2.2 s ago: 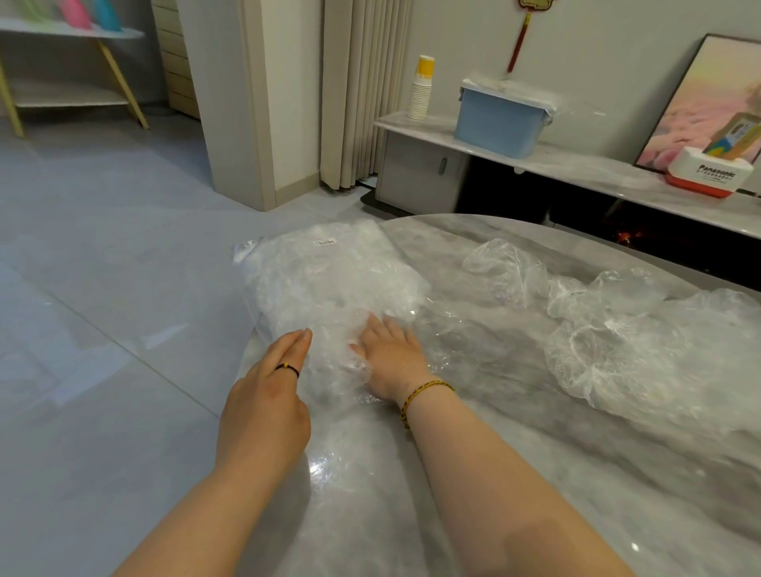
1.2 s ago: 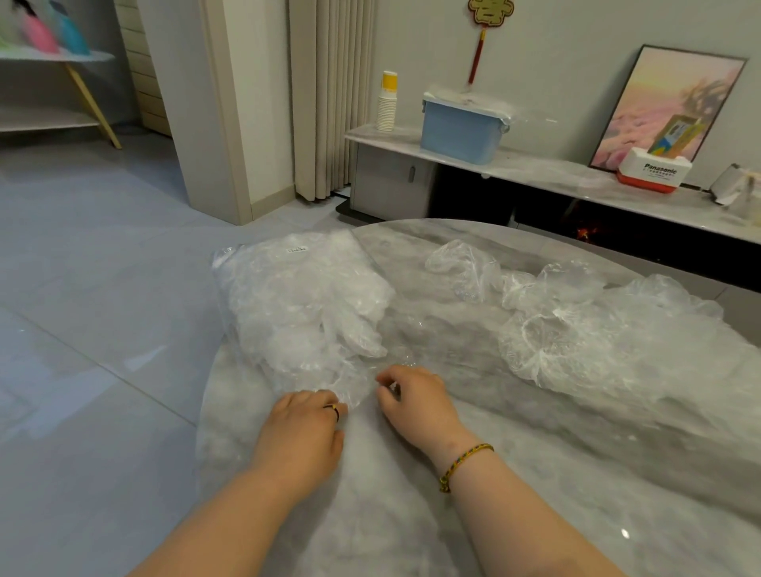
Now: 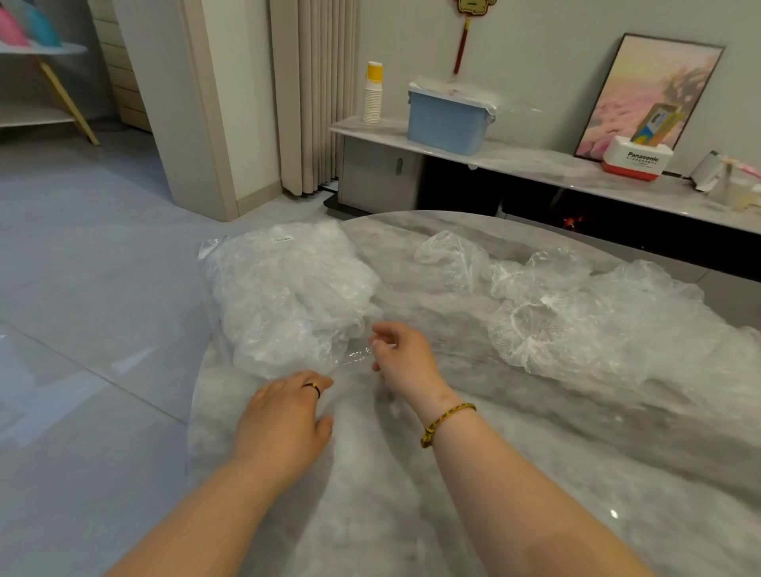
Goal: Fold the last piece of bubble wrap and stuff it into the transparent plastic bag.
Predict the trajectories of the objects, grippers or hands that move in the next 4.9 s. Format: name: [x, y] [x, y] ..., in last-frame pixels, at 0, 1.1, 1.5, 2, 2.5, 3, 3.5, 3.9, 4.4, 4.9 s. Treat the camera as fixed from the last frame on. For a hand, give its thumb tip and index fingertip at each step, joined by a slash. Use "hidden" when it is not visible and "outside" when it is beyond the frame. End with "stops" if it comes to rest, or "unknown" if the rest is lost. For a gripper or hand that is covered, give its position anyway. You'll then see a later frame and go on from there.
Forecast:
transparent plastic bag of wraps: [291, 297] [320, 293] [338, 296] [334, 298] [330, 304] stops
clear elastic-edged plastic wrap: [533, 331] [533, 331] [533, 331] [533, 331] [533, 331] [536, 335] [519, 354] [529, 490] [512, 504] [526, 513]
left hand: [336, 395]/[339, 351] [282, 438]/[331, 380] [283, 436]/[327, 384] [280, 434]/[338, 397] [292, 430]/[332, 396] [393, 480]/[422, 472] [416, 461]/[436, 461] outside [456, 524]/[433, 556] outside/[518, 531]
right hand: [375, 340]/[371, 327] [286, 329]/[291, 305] [296, 328]/[296, 319] [292, 337]/[291, 331] [361, 383]/[335, 376] [553, 362]/[554, 320] [525, 407]/[520, 418] outside [550, 570]/outside [561, 531]/[576, 527]

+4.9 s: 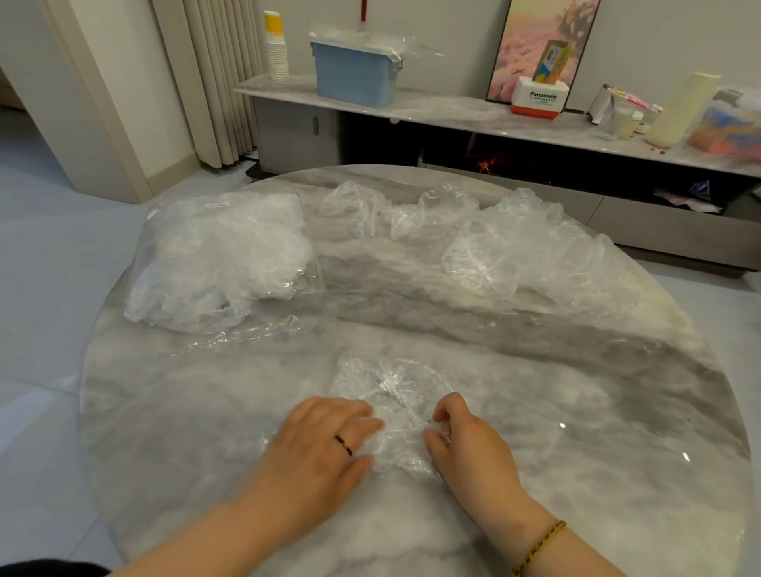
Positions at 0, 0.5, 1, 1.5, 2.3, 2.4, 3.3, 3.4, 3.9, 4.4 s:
clear elastic-edged plastic wrap: [396, 407] [388, 402] [388, 400] [393, 411] [407, 430] [405, 431] [392, 467] [389, 477] [397, 421] [418, 368]
left hand: [372, 451]/[376, 416] [384, 444]/[365, 435] [346, 449]/[349, 427] [345, 386]/[335, 414] [415, 447]/[398, 395] [398, 430]/[381, 443] [396, 430]/[388, 391] [399, 443]/[389, 405] [402, 413]/[380, 413] [399, 386]/[400, 376]
right hand: [425, 415]/[434, 408] [387, 457]/[385, 437] [436, 442]/[409, 423] [449, 398]/[453, 416] [431, 411]/[423, 384] [421, 402]/[417, 413] [457, 407]/[447, 405] [443, 398]/[441, 408] [434, 382]/[449, 377] [421, 388]/[423, 398]

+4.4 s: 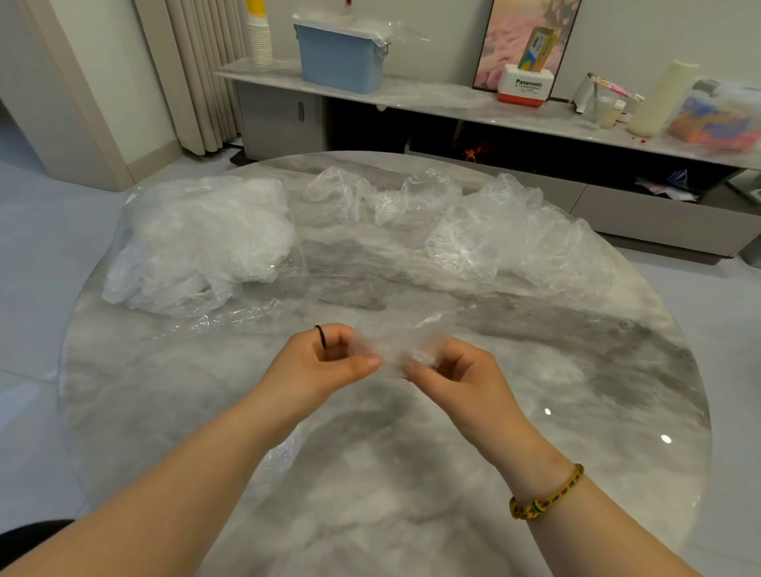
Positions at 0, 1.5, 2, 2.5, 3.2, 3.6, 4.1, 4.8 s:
clear elastic-edged plastic wrap: [395, 343] [388, 413] [385, 398] [382, 396] [246, 306] [189, 305] [201, 251] [189, 264]
left hand: [377, 361]/[377, 351] [402, 445]/[390, 358] [399, 420]/[385, 358] [377, 426]/[381, 388] [212, 313]/[219, 308] [178, 371]/[201, 323] [191, 371]/[209, 326] [187, 381]/[205, 324]
right hand: [398, 363]/[399, 371] [394, 411]/[389, 396] [386, 445]/[371, 400] [387, 384]/[384, 391] [256, 300]/[243, 300] [208, 306]/[188, 306] [195, 252]/[220, 247] [193, 267]/[190, 260]

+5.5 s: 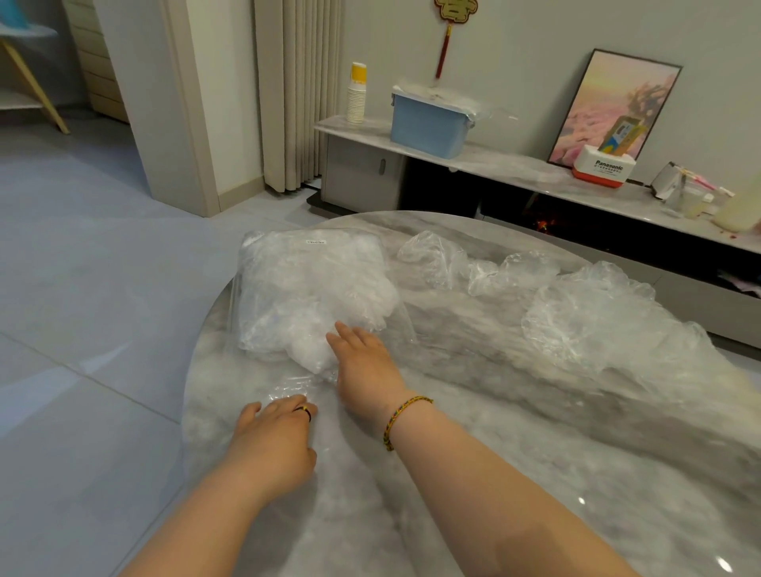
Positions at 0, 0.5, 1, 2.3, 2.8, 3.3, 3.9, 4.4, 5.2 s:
clear elastic-edged plastic wrap: [312, 341] [306, 315] [300, 326] hidden hidden hidden hidden hidden hidden
clear elastic-edged plastic wrap: hidden hidden hidden [554, 331] [501, 464] [518, 513] [512, 497] [487, 491] [461, 520]
clear crumpled plastic wrap: hidden hidden hidden hidden [519, 380] [502, 396] [508, 371] [575, 408] [575, 408]
left hand: [311, 429]/[322, 383] [297, 439]/[317, 383] [298, 436]/[319, 382] [386, 458]/[416, 471] [435, 539]/[471, 451] outside/[481, 482] [472, 484]/[471, 544] [474, 503]/[476, 479] [424, 487]/[433, 470]
right hand: [348, 364]/[324, 322] [315, 328]/[306, 315] [318, 344]/[301, 312] [547, 371]/[535, 351] [531, 557]/[491, 521] [567, 476]/[598, 447] [538, 407]/[538, 420] [566, 483]/[565, 415] [506, 508]/[512, 479]

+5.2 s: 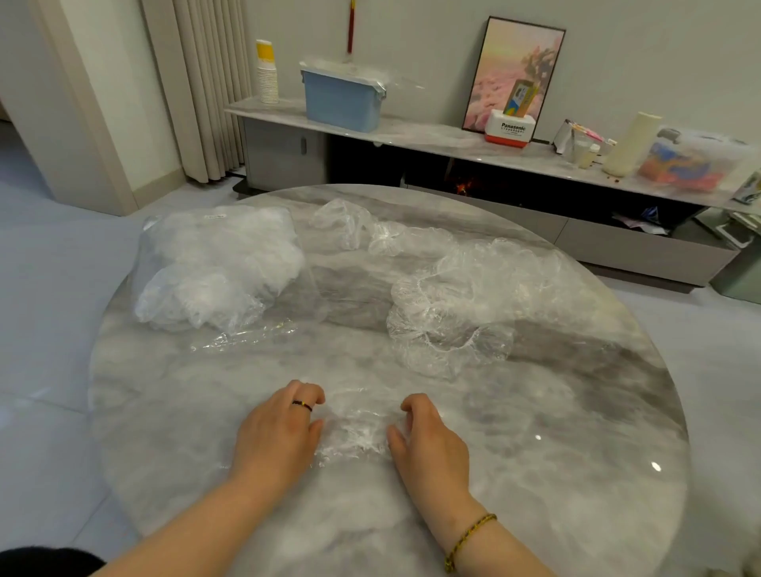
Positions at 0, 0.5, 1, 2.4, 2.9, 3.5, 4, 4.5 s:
clear elastic-edged plastic wrap: [354, 428] [362, 411] [366, 414] [361, 427] [378, 426] [367, 464] [395, 350] [376, 409]
left hand: [321, 409]/[326, 392] [364, 465]/[364, 423] [333, 424]/[346, 423] [354, 425]/[338, 438] [381, 429]/[362, 376] [369, 439]/[353, 441] [379, 388]/[385, 385] [375, 441]/[349, 455]
right hand: [392, 412]/[398, 390] [373, 455]/[359, 437] [411, 415]/[399, 420] [369, 426]/[368, 452] [399, 406]/[416, 377] [415, 378]/[414, 369] [390, 385]/[408, 380] [367, 432]/[381, 461]

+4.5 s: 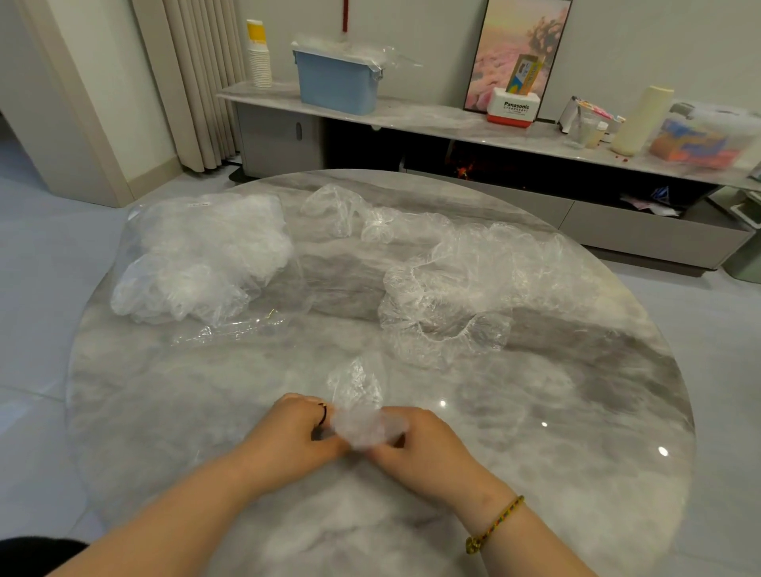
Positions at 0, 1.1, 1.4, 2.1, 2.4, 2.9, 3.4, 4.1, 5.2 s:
clear elastic-edged plastic wrap: [360, 404] [364, 414] [365, 411] [360, 428] [333, 379] [201, 311] [255, 302] [269, 286] [260, 290]
clear crumpled plastic wrap: [440, 315] [440, 315] [440, 315] [440, 315] [440, 315] [440, 315] [440, 315] [440, 315] [396, 361]
left hand: [358, 439]/[333, 452] [357, 435]/[348, 418] [366, 427]/[361, 369] [353, 422]/[342, 420] [328, 379]/[298, 370] [209, 328]/[207, 326] [240, 310]/[243, 286] [254, 281]/[256, 268] [357, 482]/[366, 470]
right hand: [349, 429]/[365, 459] [366, 433]/[360, 413] [363, 442]/[357, 432] [379, 412]/[380, 370] [358, 380]/[366, 353] [275, 295]/[313, 265] [305, 302]/[297, 293] [292, 305]/[303, 286] [371, 498]/[361, 456]

